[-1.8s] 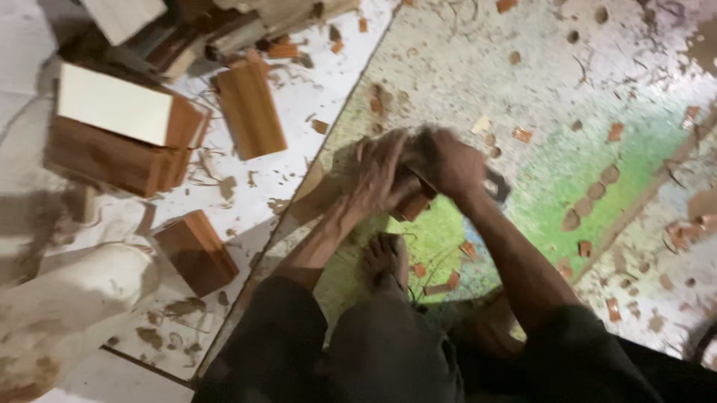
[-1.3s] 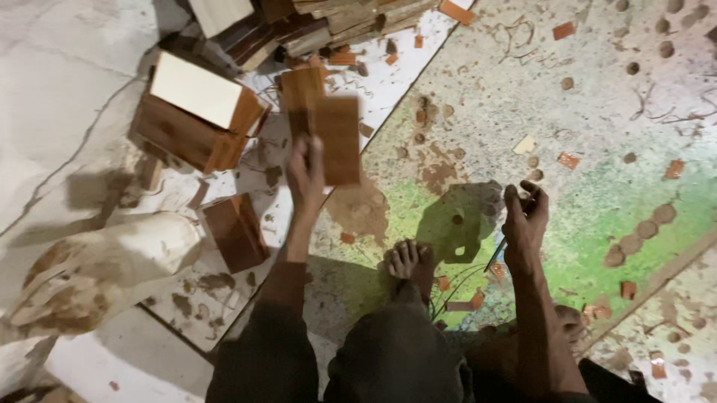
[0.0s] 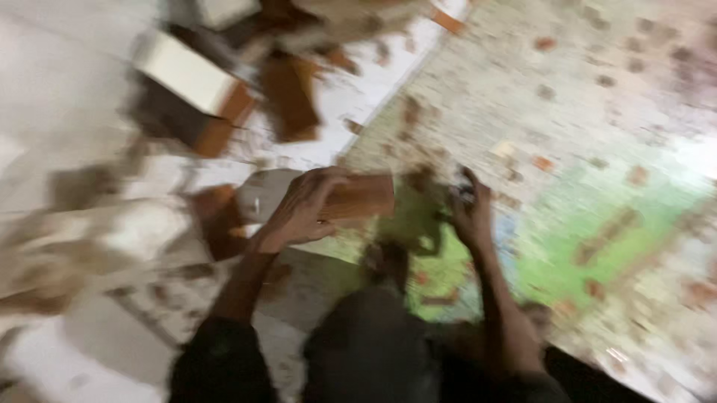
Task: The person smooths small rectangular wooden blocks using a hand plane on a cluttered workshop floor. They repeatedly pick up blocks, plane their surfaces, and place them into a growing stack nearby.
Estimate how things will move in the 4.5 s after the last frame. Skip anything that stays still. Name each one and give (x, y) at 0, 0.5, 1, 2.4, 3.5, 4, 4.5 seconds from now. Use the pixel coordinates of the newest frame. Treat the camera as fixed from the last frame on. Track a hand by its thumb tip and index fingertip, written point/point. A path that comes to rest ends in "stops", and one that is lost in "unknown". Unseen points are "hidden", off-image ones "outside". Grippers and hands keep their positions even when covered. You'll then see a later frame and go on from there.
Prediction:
brown wooden block: (350, 197) (422, 188) (419, 192) (437, 185) (400, 177) (437, 187) (427, 203)
black hand plane: (462, 201) (477, 250) (470, 207) (481, 248) (474, 182) (469, 253) (493, 201)
left hand: (333, 219)/(345, 181) (423, 154)/(420, 137) (418, 152)/(426, 140) (442, 165)/(444, 150) (402, 142)/(401, 132) (452, 150)/(457, 143) (442, 171)/(452, 158)
right hand: (449, 184)/(463, 160) (433, 219)/(455, 205) (429, 182)/(447, 168) (444, 211)/(467, 203) (441, 185)/(432, 164) (437, 210)/(457, 199) (445, 181)/(460, 164)

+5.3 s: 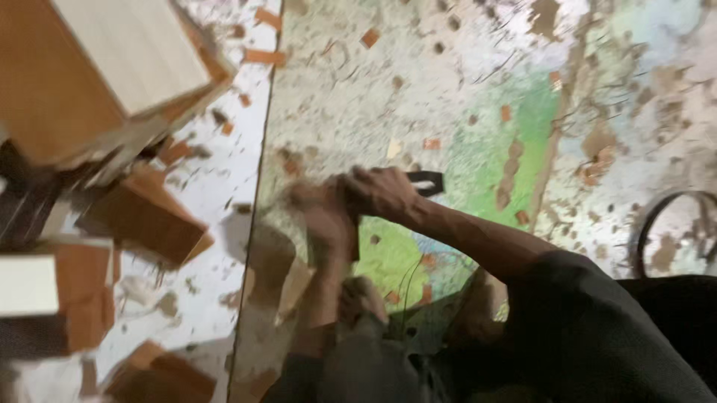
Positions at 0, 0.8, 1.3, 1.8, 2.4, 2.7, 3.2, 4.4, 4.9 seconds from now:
brown wooden block: (343, 224) (355, 236) (310, 243) (313, 235) (336, 208) (341, 214) (345, 216) (329, 212) (328, 246)
black hand plane: (394, 187) (406, 195) (405, 232) (446, 174) (423, 245) (401, 216) (384, 170) (380, 185) (402, 237)
left hand: (346, 188)/(330, 179) (347, 211)/(344, 196) (350, 233)/(351, 221) (347, 241)/(330, 198) (326, 166)/(316, 158) (323, 171)/(328, 163) (330, 179)/(311, 148) (329, 200)/(324, 192) (297, 213)/(290, 211)
right hand: (355, 209)/(349, 184) (362, 214)/(349, 191) (358, 239)/(358, 206) (408, 161)/(426, 149) (371, 233)/(387, 199) (346, 202)/(356, 182) (335, 195)/(326, 171) (336, 205)/(318, 178) (357, 246)/(349, 216)

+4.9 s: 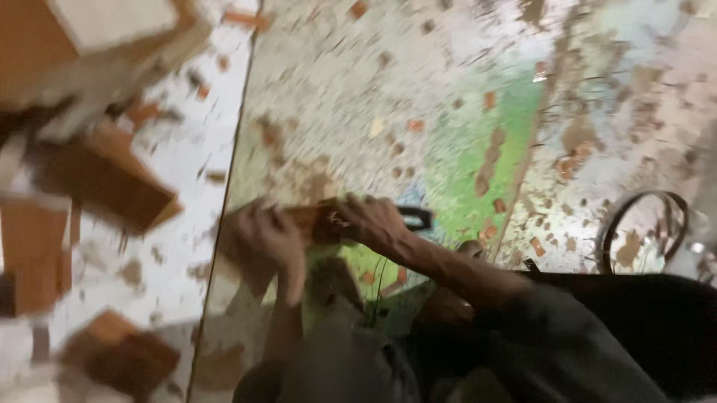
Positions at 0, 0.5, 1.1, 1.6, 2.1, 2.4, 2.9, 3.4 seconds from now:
brown wooden block: (305, 225) (317, 201) (319, 200) (320, 188) (292, 191) (320, 187) (313, 184) (284, 231)
black hand plane: (381, 221) (371, 204) (360, 153) (379, 252) (377, 206) (381, 207) (374, 160) (370, 196)
left hand: (274, 190)/(266, 187) (306, 156)/(309, 143) (281, 146)/(275, 140) (334, 164)/(325, 149) (321, 184)/(319, 173) (313, 178)/(318, 174) (343, 182)/(337, 163) (285, 217)/(264, 200)
right hand: (336, 228)/(329, 197) (324, 196)/(334, 177) (304, 172)/(297, 140) (333, 245)/(342, 214) (337, 199)/(334, 176) (336, 190)/(339, 166) (337, 179)/(338, 161) (349, 183)/(355, 167)

